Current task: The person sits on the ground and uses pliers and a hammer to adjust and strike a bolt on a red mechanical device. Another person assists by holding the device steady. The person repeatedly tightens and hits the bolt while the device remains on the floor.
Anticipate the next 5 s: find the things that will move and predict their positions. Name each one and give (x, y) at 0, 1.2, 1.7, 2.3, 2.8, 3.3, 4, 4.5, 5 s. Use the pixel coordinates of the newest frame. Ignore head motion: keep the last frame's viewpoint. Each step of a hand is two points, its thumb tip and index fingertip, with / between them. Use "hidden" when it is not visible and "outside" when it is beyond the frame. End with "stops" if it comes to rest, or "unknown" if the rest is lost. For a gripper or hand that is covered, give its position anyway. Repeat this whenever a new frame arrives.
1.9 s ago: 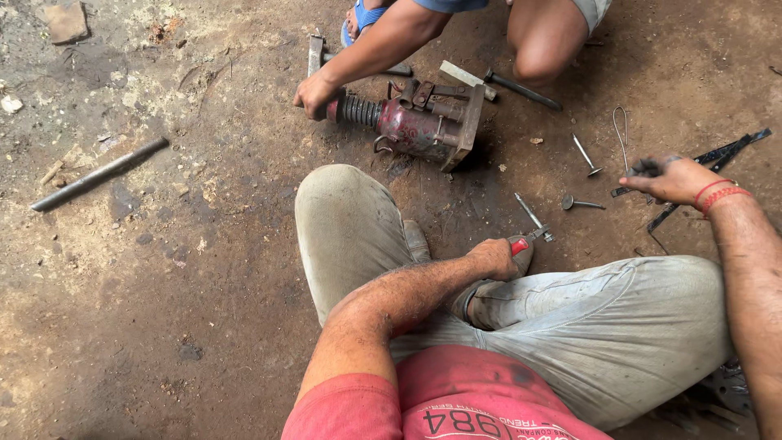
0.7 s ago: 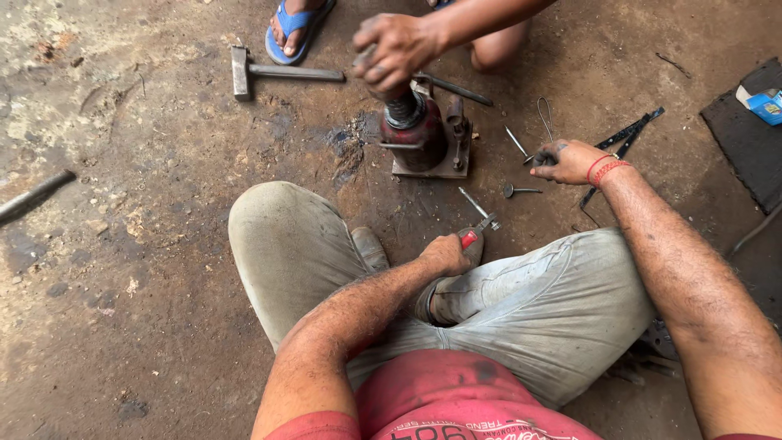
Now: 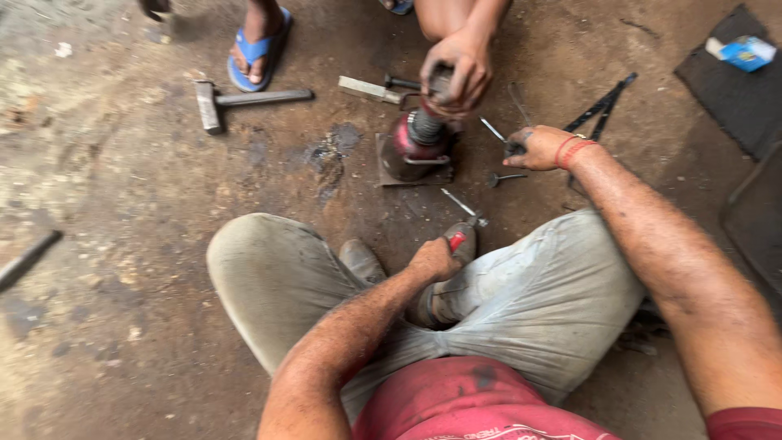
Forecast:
red-handled pliers: (459, 237) (456, 239) (465, 241) (442, 263) (424, 280) (406, 297) (405, 293) (433, 274) (464, 252)
long steel bolt with nut: (463, 205) (461, 207) (472, 211) (492, 203) (494, 222) hidden hidden hidden (487, 233)
hammer: (237, 100) (237, 100) (237, 100) (237, 100) (237, 100) (237, 100) (230, 116) (297, 174) (465, 199)
left hand: (457, 262)/(444, 252) (456, 263)/(439, 252) (462, 262)/(449, 256) (468, 273)/(467, 268) (467, 287)/(469, 270) (453, 286)/(443, 278) (452, 282)/(444, 275) (445, 291)/(441, 285) (451, 255)/(445, 254)
right hand: (497, 167)/(505, 155) (474, 175)/(469, 164) (425, 187)/(420, 177) (311, 166)/(309, 147) (305, 155)/(305, 150) (278, 135)/(281, 105) (254, 143)/(262, 132) (306, 201)/(315, 205) (511, 231)/(510, 206)

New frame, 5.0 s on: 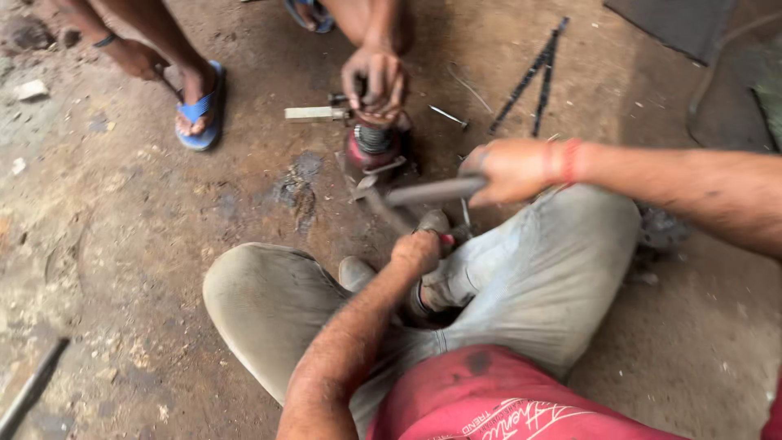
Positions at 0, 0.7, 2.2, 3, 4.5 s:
red-handled pliers: (450, 238) (389, 187) (432, 198) (448, 203) (419, 184)
long steel bolt with nut: (466, 214) (420, 166) (449, 165) (463, 166) (425, 138)
hammer: (422, 193) (720, 142) (486, 173) stops
red bottle jack: (374, 147) (374, 147) (374, 147) (373, 144) (356, 152)
left hand: (438, 245)/(433, 245) (381, 203)/(374, 192) (420, 227)/(411, 187) (370, 103)/(365, 91) (411, 224)/(409, 216)
right hand: (475, 209)/(469, 185) (634, 202)/(630, 192) (423, 185)/(410, 188) (437, 191)/(435, 198) (408, 170)/(409, 182)

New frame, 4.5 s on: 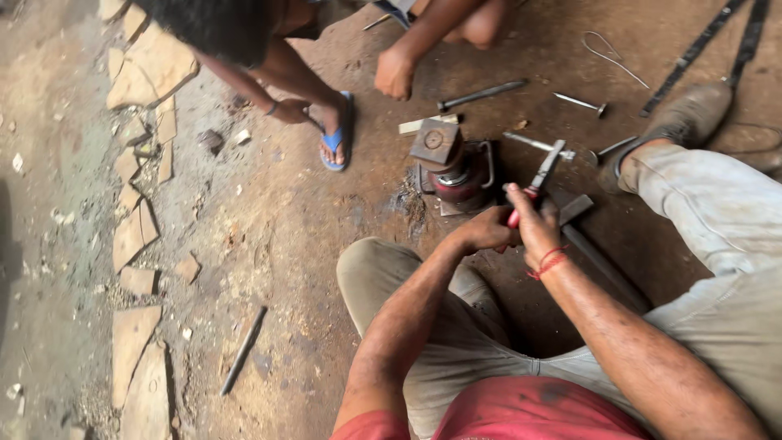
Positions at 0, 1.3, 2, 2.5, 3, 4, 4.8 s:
red-handled pliers: (530, 196) (532, 185) (532, 192) (531, 192) (521, 187) (474, 203) (480, 189)
long steel bolt with nut: (538, 144) (535, 145) (536, 146) (531, 147) (518, 149) (475, 163) (483, 150)
hammer: (586, 244) (586, 244) (586, 244) (586, 244) (586, 244) (587, 243) (599, 133)
left hand: (522, 238)/(523, 227) (537, 218)/(528, 224) (540, 219)/(531, 223) (538, 219)/(537, 222) (528, 223)/(519, 232) (486, 236)/(481, 237) (493, 222)/(491, 219)
right hand: (512, 186)/(515, 196) (515, 187)/(522, 192) (516, 187)/(522, 196) (518, 185)/(525, 199) (520, 177)/(513, 190) (569, 257)/(588, 246) (572, 182)/(571, 191)

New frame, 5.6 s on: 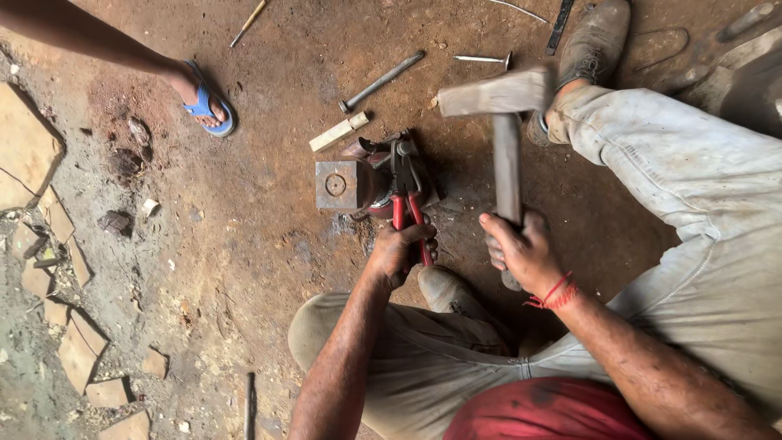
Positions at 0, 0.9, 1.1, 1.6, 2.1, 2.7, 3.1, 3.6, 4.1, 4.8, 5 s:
red-handled pliers: (404, 199) (414, 193) (417, 205) (420, 205) (407, 206) (410, 196) (416, 194) (398, 208) (418, 208) (406, 203) (406, 202)
long steel bolt with nut: (391, 156) (398, 150) (407, 164) (404, 159) (390, 163) (389, 157) (396, 156) (380, 162) (395, 167) (387, 162) (387, 163)
hammer: (506, 147) (461, 179) (451, 186) (489, 147) (486, 140) (627, 148) (566, 138) (506, 128) (488, 124) (466, 146) (462, 149)
left hand: (430, 231)/(427, 224) (440, 228)/(434, 220) (438, 232)/(437, 231) (444, 244)/(440, 235) (437, 238)/(431, 230) (436, 228)/(436, 224) (443, 230)/(438, 223) (427, 238)/(422, 229) (435, 221)/(445, 227) (428, 219)/(431, 225) (427, 221)/(429, 226)
right hand: (483, 223)/(495, 237) (565, 206)/(581, 225) (476, 229)/(490, 240) (481, 227)/(491, 236) (480, 234)/(487, 241) (559, 196)/(573, 212) (546, 198)/(558, 209) (497, 210)/(505, 215) (488, 218)/(496, 223) (477, 239)/(483, 241) (472, 242)/(479, 239)

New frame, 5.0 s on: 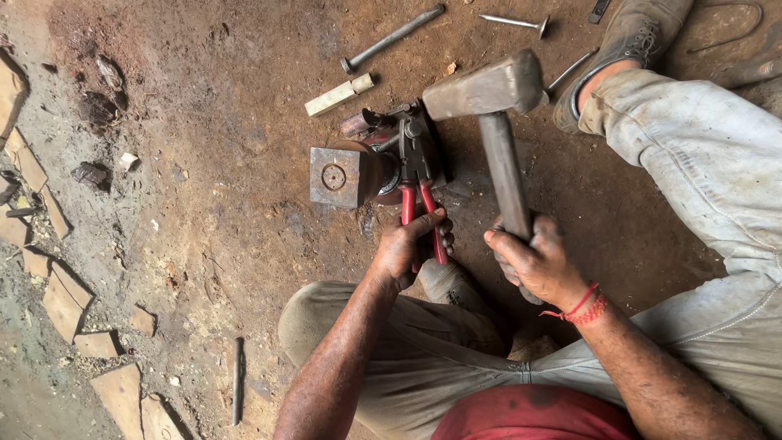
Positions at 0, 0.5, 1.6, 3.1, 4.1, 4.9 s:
hammer: (500, 144) (730, 152) (483, 132) (520, 123) (511, 138) (495, 147)
left hand: (438, 211)/(439, 215) (437, 209)/(439, 209) (442, 218)/(441, 209) (432, 220)/(432, 215) (450, 232)/(447, 219) (440, 230)/(438, 217)
right hand: (487, 239)/(495, 236) (603, 204)/(614, 218) (488, 225)/(498, 228) (508, 225)/(514, 226) (502, 239)/(510, 238) (497, 254)/(502, 253)

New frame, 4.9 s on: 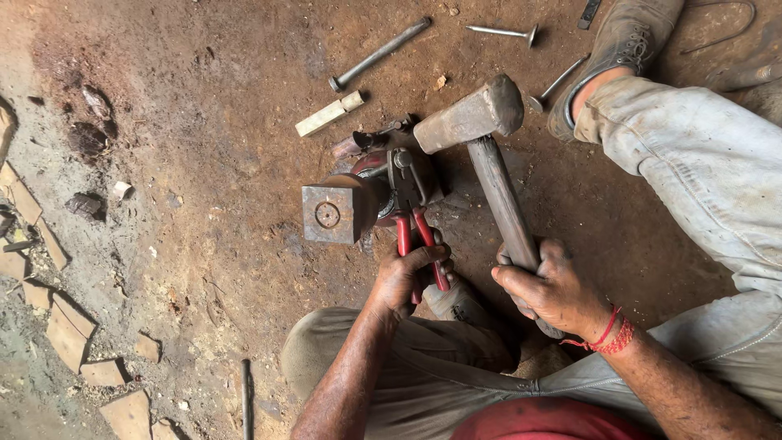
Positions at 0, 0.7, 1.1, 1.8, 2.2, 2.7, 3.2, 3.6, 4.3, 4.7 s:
red-handled pliers: (409, 216) (410, 207) (416, 200) (413, 210) (414, 216) (415, 215) (407, 213) (410, 203) (410, 218) (442, 201)
long steel bolt with nut: (387, 166) (387, 159) (392, 152) (389, 161) (392, 168) (393, 167) (382, 167) (385, 156) (407, 143) (420, 136)
hammer: (490, 165) (702, 154) (611, 137) (527, 122) (529, 134) (507, 152) (465, 183) (482, 158) (526, 94) (526, 106)
left hand: (439, 252)/(436, 238) (440, 240)/(437, 230) (445, 236)/(447, 229) (442, 248)/(437, 231) (447, 253)/(441, 241) (447, 250)/(443, 240) (437, 250)/(435, 235) (441, 237)/(441, 227) (432, 220)/(438, 220) (468, 252)/(456, 240)
right hand: (499, 275)/(503, 273) (578, 254)/(592, 254) (536, 253)/(545, 253) (514, 244)/(521, 239) (516, 253)/(522, 249) (508, 266)/(511, 262) (495, 279)/(501, 279) (628, 229)/(643, 216) (521, 213)/(526, 205) (540, 203)/(550, 203)

